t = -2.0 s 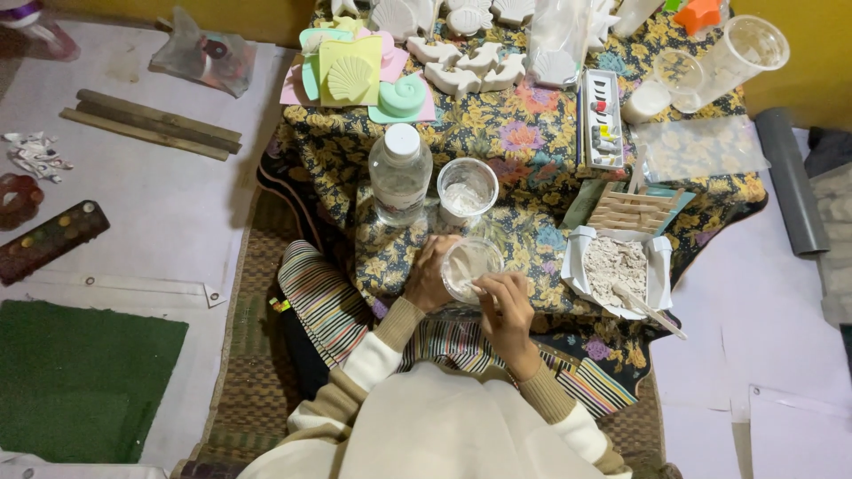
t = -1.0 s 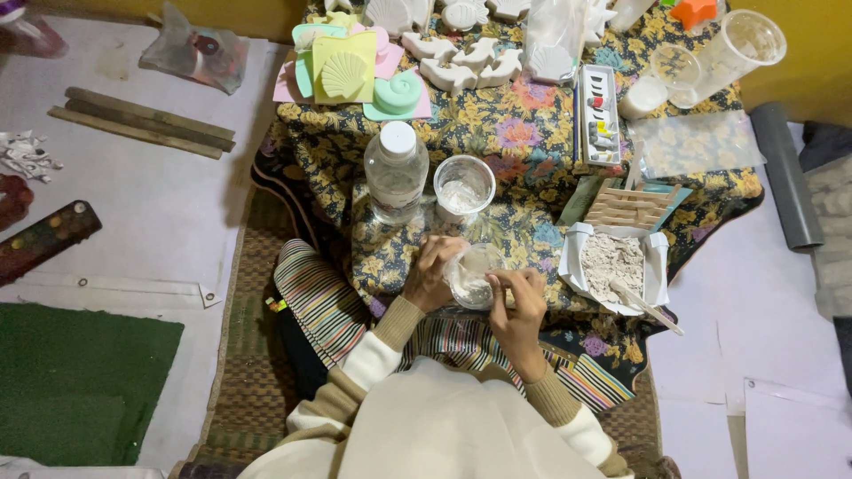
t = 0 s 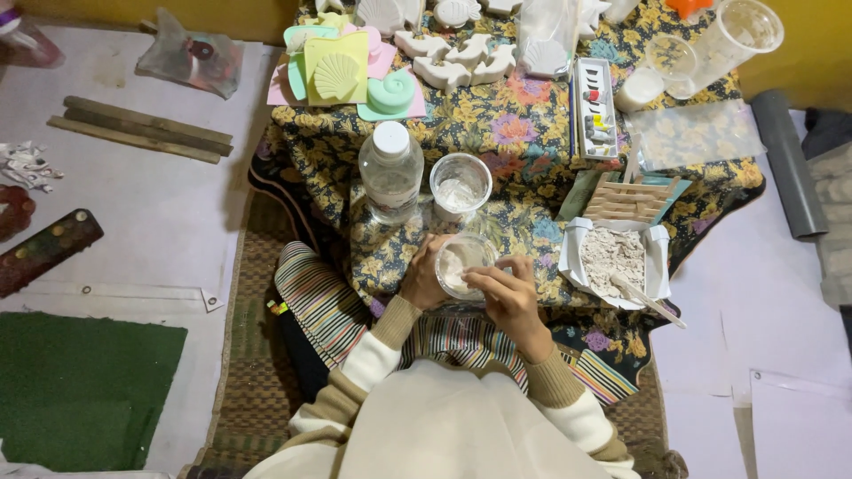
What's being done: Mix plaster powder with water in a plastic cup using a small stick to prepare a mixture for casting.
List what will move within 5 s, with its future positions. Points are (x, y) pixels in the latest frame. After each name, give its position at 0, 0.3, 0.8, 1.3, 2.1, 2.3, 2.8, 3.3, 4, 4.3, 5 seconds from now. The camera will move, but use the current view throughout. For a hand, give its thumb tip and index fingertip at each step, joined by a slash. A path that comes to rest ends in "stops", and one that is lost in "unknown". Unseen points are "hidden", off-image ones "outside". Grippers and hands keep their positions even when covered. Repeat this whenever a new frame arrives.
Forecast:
small stirring stick: (462, 275) (469, 274) (473, 277) (483, 280) (464, 285) (472, 275) (475, 273) (463, 279) (464, 283) (468, 272) (469, 272)
right hand: (479, 274)/(468, 283) (508, 281)/(482, 285) (488, 269)/(478, 270) (510, 271)/(500, 271) (486, 282)/(475, 295) (496, 277)/(480, 285) (500, 282)/(481, 283) (490, 283)/(471, 287) (485, 282)/(470, 293) (492, 279)/(473, 284) (489, 281)/(474, 283)

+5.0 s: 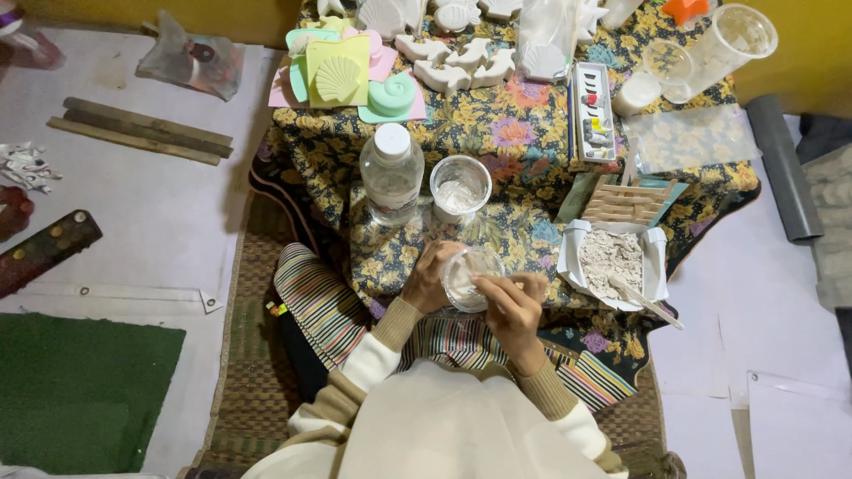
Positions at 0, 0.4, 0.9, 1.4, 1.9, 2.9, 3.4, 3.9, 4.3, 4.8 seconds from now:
clear plastic mixing cup: (473, 279) (466, 274) (454, 265) (465, 273) (484, 283) (483, 285) (476, 281) (477, 287) (465, 276) (473, 278)
small stirring stick: (467, 273) (470, 282) (450, 273) (459, 271) (488, 284) (492, 295) (484, 291) (491, 293) (470, 274) (481, 280)
left hand: (477, 282)/(462, 253) (480, 271)/(455, 238) (469, 278)/(446, 239) (474, 288)/(455, 249) (475, 272)/(470, 262) (479, 287)/(470, 264) (468, 270)/(458, 258) (475, 286)/(469, 259) (472, 278)/(456, 254) (470, 270)/(455, 256)
right hand: (487, 282)/(472, 284) (501, 288)/(486, 294) (479, 275)/(466, 281) (481, 274)/(467, 281) (507, 281)/(501, 284) (522, 300)/(508, 298) (506, 300)/(495, 298) (513, 301)/(501, 295) (496, 292)/(478, 286) (504, 277)/(495, 276)

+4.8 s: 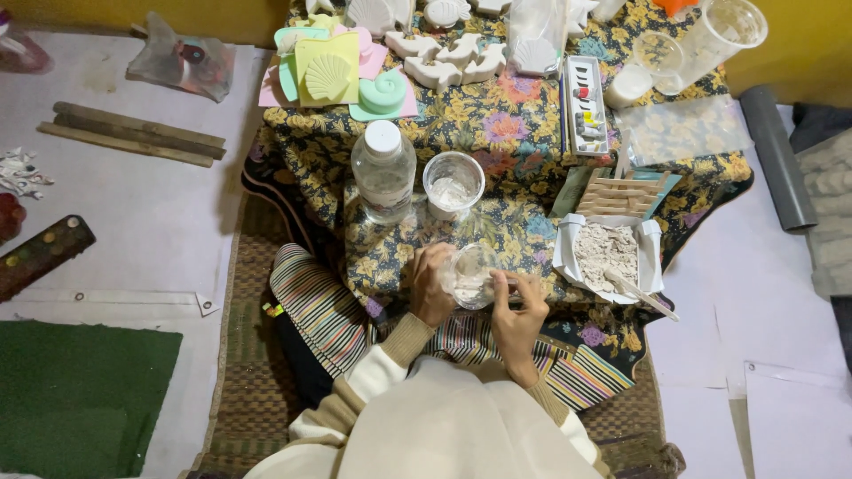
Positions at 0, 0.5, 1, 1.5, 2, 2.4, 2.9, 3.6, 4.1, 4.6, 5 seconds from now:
small stirring stick: (478, 278) (453, 282) (453, 284) (464, 275) (495, 278) (470, 272) (462, 294) (462, 267) (462, 278) (474, 276) (457, 271)
left hand: (467, 268)/(451, 255) (470, 285)/(448, 257) (466, 291)/(454, 253) (472, 281)/(462, 253) (471, 273)/(474, 256) (472, 281)/(458, 256) stops
right hand: (501, 275)/(492, 274) (476, 290)/(457, 292) (480, 287)/(458, 292) (489, 289)/(467, 281) (504, 273)/(496, 277) (495, 278)/(479, 279) (488, 286)/(473, 298) (480, 266)/(467, 274) (486, 279)/(473, 283) (490, 273)/(479, 277) (476, 275)/(464, 280)

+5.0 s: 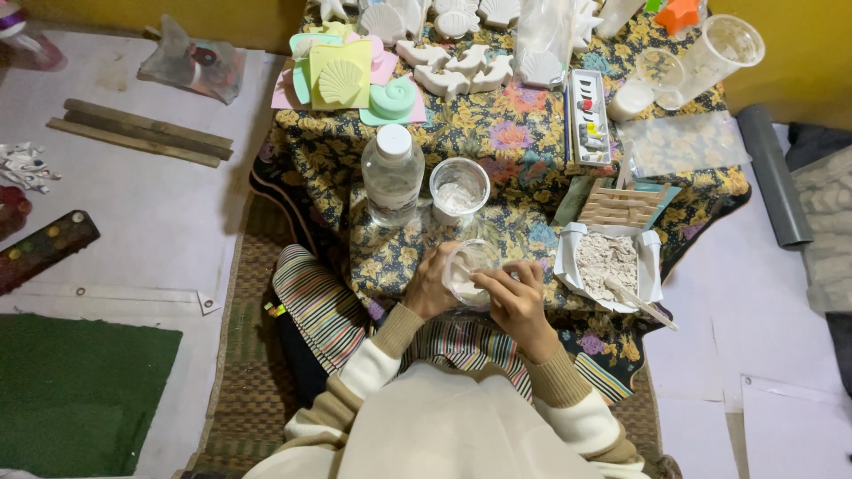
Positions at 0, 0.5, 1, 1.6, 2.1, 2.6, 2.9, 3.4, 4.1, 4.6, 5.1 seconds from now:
small stirring stick: (466, 271) (467, 270) (472, 269) (479, 272) (478, 286) (480, 280) (483, 280) (485, 277) (477, 270) (460, 277) (466, 281)
left hand: (477, 288)/(462, 253) (475, 282)/(457, 243) (479, 294)/(460, 245) (465, 298)/(467, 251) (456, 302)/(469, 265) (473, 287)/(467, 255) (472, 286)/(467, 258) (467, 281)/(460, 257) (472, 289)/(452, 248) (469, 296)/(458, 251) (481, 293)/(469, 254)
right hand: (485, 276)/(473, 280) (504, 276)/(480, 277) (497, 269)/(486, 278) (508, 281)/(492, 286) (508, 285)/(494, 292) (522, 294)/(494, 286) (520, 283)/(497, 288) (517, 294)/(497, 290) (510, 295)/(490, 289) (491, 292)/(466, 292) (495, 294)/(472, 290)

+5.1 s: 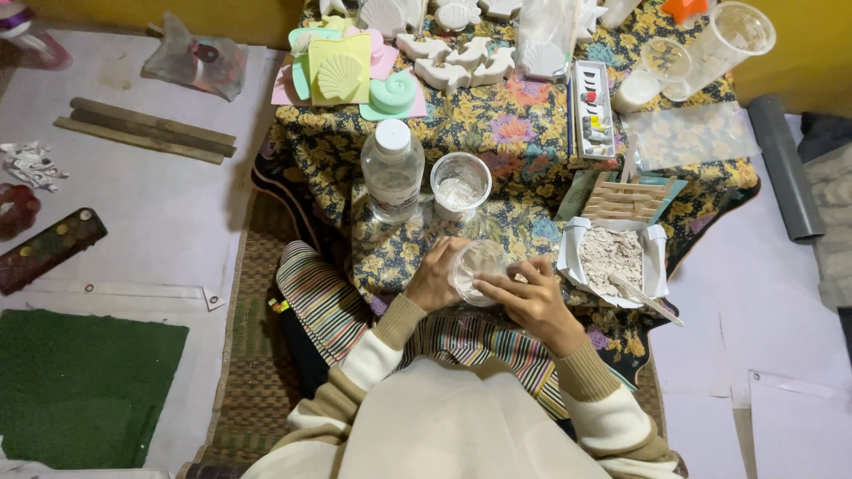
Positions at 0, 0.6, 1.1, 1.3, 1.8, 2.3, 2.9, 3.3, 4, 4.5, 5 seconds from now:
clear plastic mixing cup: (478, 273) (495, 270) (469, 263) (463, 256) (445, 246) (443, 245) (448, 244) (448, 242) (449, 245) (445, 257) (458, 268)
small stirring stick: (470, 275) (503, 271) (465, 269) (463, 263) (455, 260) (456, 257) (462, 255) (461, 252) (462, 258) (463, 263) (450, 277)
clear plastic spoon: hidden hidden hidden hidden (466, 202) (464, 187) (477, 182) (487, 175) (489, 209) (461, 188) (464, 202)
left hand: (485, 287)/(474, 249) (488, 272)/(480, 250) (479, 281)/(463, 237) (474, 279)/(455, 230) (462, 265)/(437, 218) (458, 268)/(437, 225) (460, 267)/(439, 224) (461, 266)/(441, 224) (462, 267)/(441, 226) (459, 273)/(439, 235) (470, 282)/(452, 244)
right hand: (500, 289)/(476, 285) (519, 264)/(512, 267) (496, 270)/(481, 277) (485, 261)/(475, 264) (474, 204)/(474, 181) (468, 177)/(465, 182) (499, 161)/(494, 171) (516, 156)/(514, 165) (533, 188)/(527, 195) (485, 211)/(479, 190) (460, 283)/(453, 280)

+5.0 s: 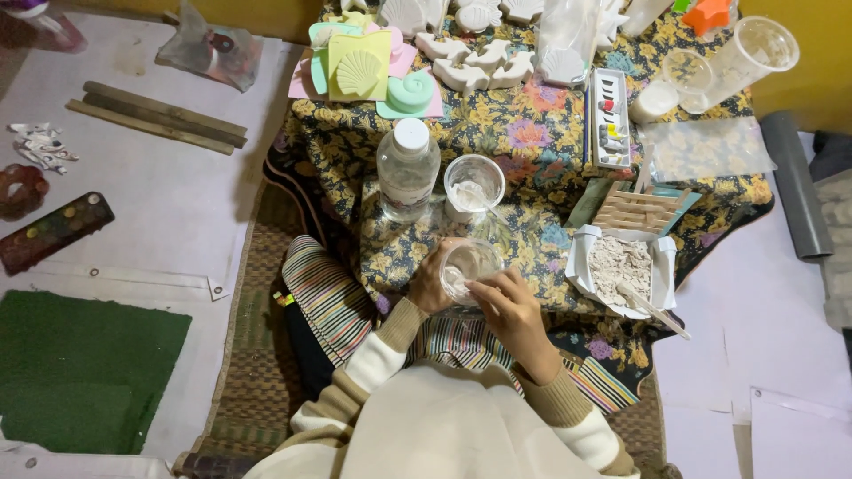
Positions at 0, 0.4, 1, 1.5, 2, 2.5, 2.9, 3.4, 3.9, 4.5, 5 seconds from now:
clear plastic mixing cup: (470, 271) (474, 269) (478, 259) (473, 260) (481, 272) (487, 280) (490, 281) stops
small stirring stick: (465, 281) (474, 274) (474, 270) (477, 269) (478, 276) (486, 275) (485, 295) (502, 287) (499, 276) (495, 288) (494, 280)
left hand: (481, 286)/(464, 247) (485, 284)/(469, 247) (485, 283)/(471, 241) (479, 284)/(462, 242) (487, 291)/(474, 248) (493, 291)/(480, 255) stops
right hand: (474, 288)/(468, 284) (493, 278)/(488, 281) (490, 270)/(488, 279) (496, 265)/(494, 276) (495, 278)/(496, 285) (504, 283)/(493, 290) (503, 293)/(496, 301) (509, 283)/(503, 280) (517, 286)/(510, 287) (514, 294)/(506, 292) (514, 283)/(503, 290)

